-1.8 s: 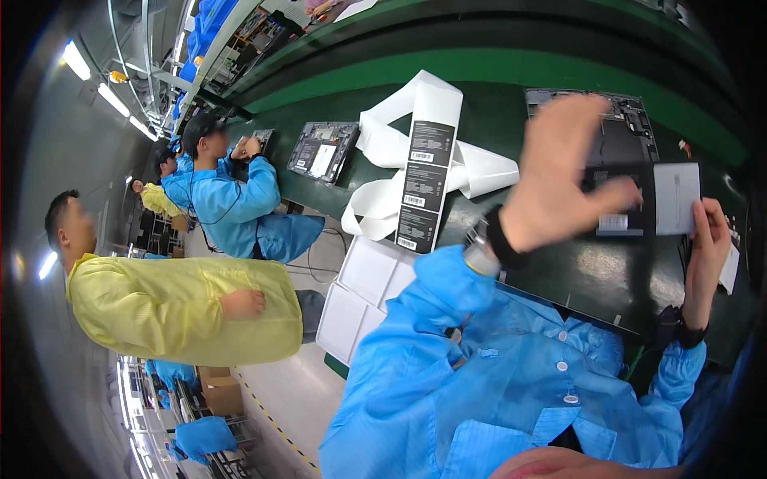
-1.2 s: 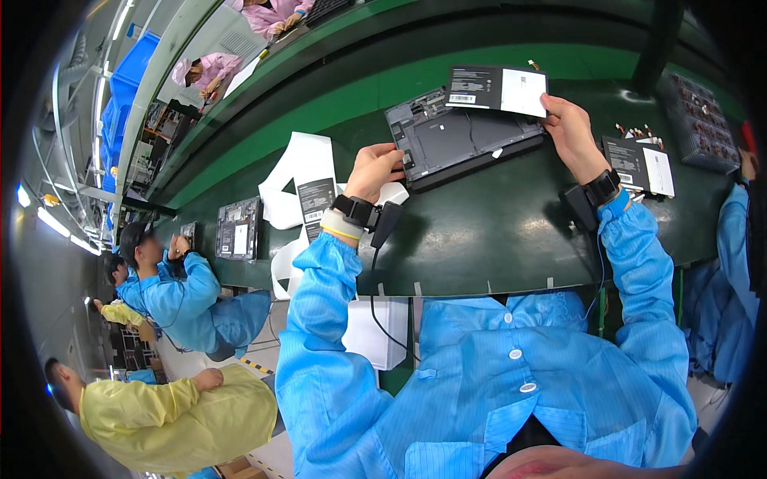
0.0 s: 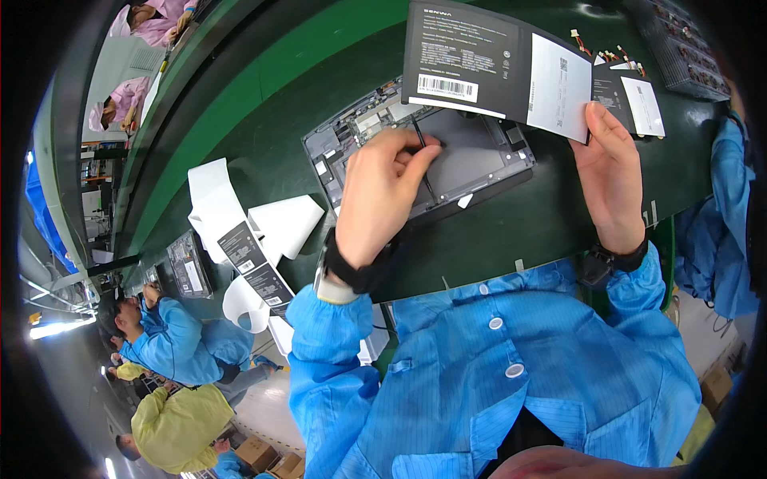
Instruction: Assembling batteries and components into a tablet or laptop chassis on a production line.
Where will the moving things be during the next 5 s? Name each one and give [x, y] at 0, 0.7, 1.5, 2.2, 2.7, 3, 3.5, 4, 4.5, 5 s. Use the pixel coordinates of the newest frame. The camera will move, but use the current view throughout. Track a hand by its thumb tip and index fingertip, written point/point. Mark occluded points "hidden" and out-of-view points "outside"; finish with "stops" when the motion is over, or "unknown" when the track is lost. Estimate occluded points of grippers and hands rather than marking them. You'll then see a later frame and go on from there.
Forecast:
black and silver battery with printed label: [503, 69] [420, 159] [414, 163] [412, 164] [413, 172] [417, 169] [419, 165] [423, 161] [417, 169] [417, 169]
left hand: [430, 155]/[424, 149] [458, 268]/[461, 242] [364, 200]/[342, 157] [403, 238]/[329, 151] [397, 238]/[347, 157] [397, 234]/[351, 155] [399, 241]/[352, 164] [403, 252]/[352, 169] [412, 253]/[381, 173] [434, 242]/[413, 164]
right hand: [596, 108]/[577, 99] [502, 134]/[505, 137] [502, 126]/[505, 110] [503, 126]/[491, 87] [496, 182]/[475, 98] [468, 132]/[471, 80] [495, 213]/[470, 110] [499, 217]/[473, 113] [497, 228]/[458, 135] [489, 221]/[426, 154]

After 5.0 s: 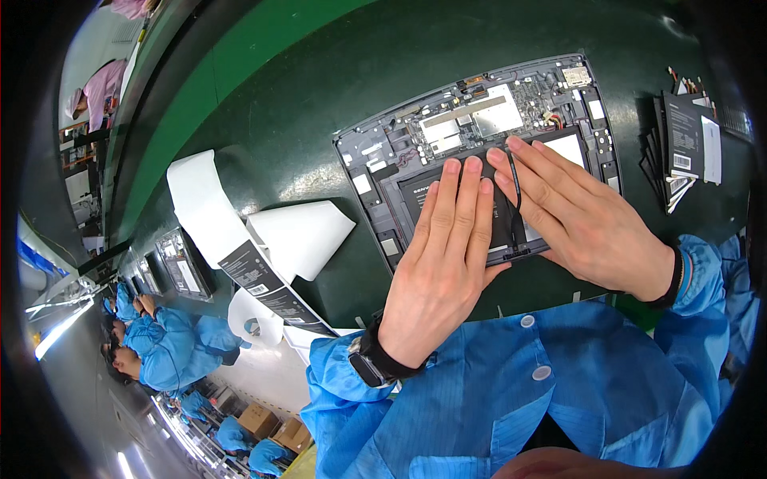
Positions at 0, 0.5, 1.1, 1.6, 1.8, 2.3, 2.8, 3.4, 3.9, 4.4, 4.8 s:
left hand: [490, 267]/[483, 180] [456, 270]/[429, 184] [439, 265]/[419, 195] [483, 263]/[470, 194] [501, 262]/[497, 194] [501, 264]/[484, 178] [455, 264]/[432, 186] [497, 260]/[494, 193] [458, 266]/[439, 203] [492, 234]/[469, 162] [453, 264]/[426, 208]
right hand: [552, 249]/[504, 172] [543, 240]/[507, 173] [537, 238]/[512, 169] [570, 230]/[557, 151] [550, 245]/[525, 177] [538, 248]/[509, 182] [554, 245]/[536, 165] [538, 250]/[516, 190] [588, 226]/[572, 164] [556, 223]/[546, 151] [553, 207]/[545, 139]

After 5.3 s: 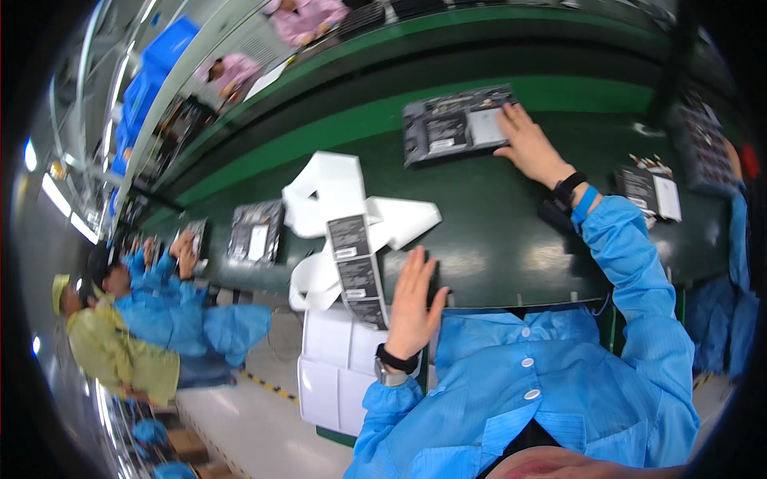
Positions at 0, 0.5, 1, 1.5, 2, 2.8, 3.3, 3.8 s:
black and silver battery with printed label: [465, 131] [445, 96] [426, 96] stops
open gray tablet chassis: [460, 123] [438, 95] [423, 95] stops
empty white plastic tray: [342, 338] [342, 338] [342, 338] [361, 341] [334, 350] [335, 404] stops
left hand: [441, 290]/[433, 258] [356, 301]/[345, 281] [321, 362]/[333, 377] [334, 362]/[337, 371] [289, 376]/[291, 378] [322, 432]/[321, 435] [325, 427]/[326, 429] [324, 429]/[320, 430]
right hand: [499, 150]/[502, 112] [477, 106]/[483, 82] [473, 114]/[467, 100] [472, 124]/[468, 115] stops

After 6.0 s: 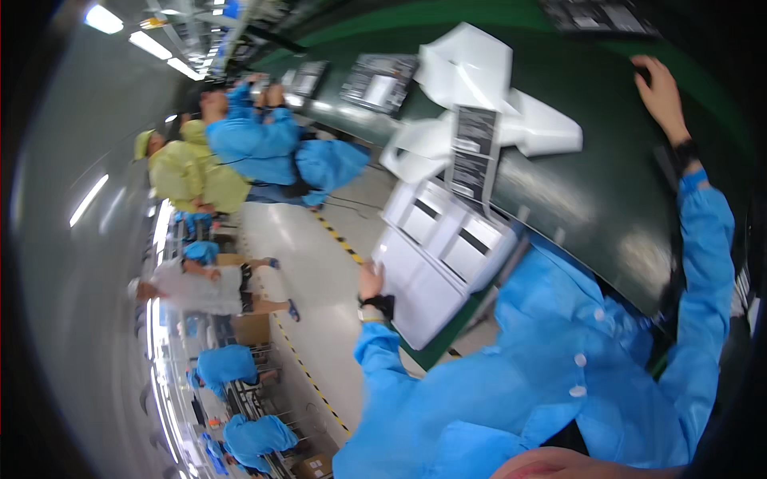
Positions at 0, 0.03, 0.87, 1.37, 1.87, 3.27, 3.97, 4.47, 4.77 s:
black and silver battery with printed label: [599, 17] [599, 17] [599, 17] [599, 17] [599, 17] [599, 17] [599, 17] [595, 14] [576, 11]
open gray tablet chassis: [597, 14] [597, 14] [597, 14] [597, 14] [597, 14] [597, 14] [597, 14] [588, 11] [569, 8]
silver two-cell battery: [423, 213] [423, 213] [425, 223] [553, 132] [634, 256] [645, 237] [636, 207] [696, 253] [689, 256]
tan adhesive backing strips: hidden hidden hidden hidden hidden [646, 258] [655, 227] hidden hidden
left hand: [381, 267]/[370, 265] [377, 255]/[372, 252] [452, 216]/[444, 194] [612, 136]/[603, 96] [634, 227]/[637, 175] [644, 285]/[640, 194] [660, 248]/[627, 157] [576, 45]/[528, 5] [545, 42]/[511, 1]
right hand: [637, 69]/[633, 54] [631, 64]/[628, 49] [642, 71]/[639, 61] [573, 118]/[574, 125] [673, 254]/[670, 258] [648, 278]/[650, 280] [639, 278]/[650, 276] [689, 286]/[692, 287] [683, 290]/[686, 292]

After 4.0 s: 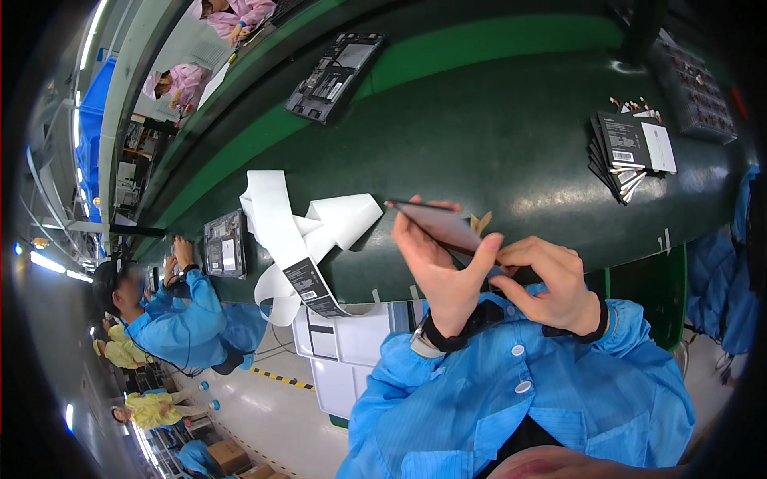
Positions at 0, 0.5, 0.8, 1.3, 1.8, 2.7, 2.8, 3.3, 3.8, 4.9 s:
black and silver battery with printed label: [342, 74] [345, 70] [340, 73] [326, 77] stops
silver two-cell battery: [446, 230] [551, 191] [547, 198] [551, 195] [514, 199] [494, 207] [491, 209] [491, 226] [498, 217] [523, 217]
tan adhesive backing strips: [481, 224] hidden hidden hidden hidden [508, 207] [513, 223] [540, 208] [512, 222] [526, 186]
left hand: [497, 237]/[416, 192] [342, 116]/[292, 107] [328, 125]/[286, 107] [327, 66]/[320, 53] [552, 229]/[476, 151] [524, 220]/[461, 159] [494, 208]/[472, 155] [465, 243]/[485, 166] [516, 264]/[485, 164] [534, 284]/[501, 185]
right hand: [501, 272]/[507, 264] [568, 218]/[573, 214] [566, 225]/[571, 222] [567, 223]/[572, 219] [539, 254]/[552, 245] [530, 253]/[537, 248] [537, 252]/[544, 248] [550, 229]/[560, 225] [515, 261]/[532, 259] [534, 230]/[558, 231]

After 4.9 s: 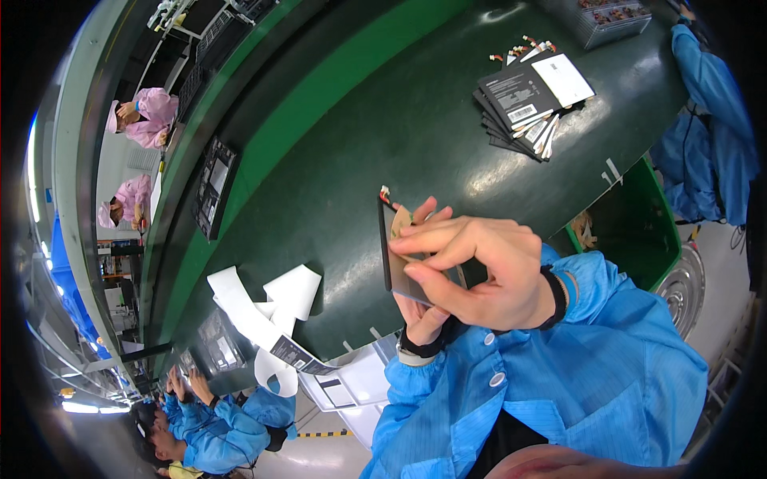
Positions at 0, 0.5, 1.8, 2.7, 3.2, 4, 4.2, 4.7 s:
silver two-cell battery: [405, 257] [391, 248] [458, 215] [443, 219] stops
long white strip of black labels: [266, 333] [266, 333] [266, 333] [297, 334] [306, 328] [314, 298] [322, 291] [311, 292]
tan adhesive backing strips: [401, 223] [375, 218] hidden hidden hidden hidden hidden hidden
left hand: [444, 313]/[397, 217] [459, 276]/[358, 209] [309, 315]/[285, 307] [337, 365]/[279, 359] [303, 366]/[279, 340] [362, 333]/[311, 314] [350, 321]/[330, 314] [322, 294]/[290, 290]
right hand: [418, 268]/[438, 261] [430, 289]/[423, 257] [500, 178]/[496, 166] [331, 333]/[310, 305] [348, 325]/[330, 303] [375, 314]/[346, 288] [377, 312]/[347, 291] [336, 296]/[308, 269]

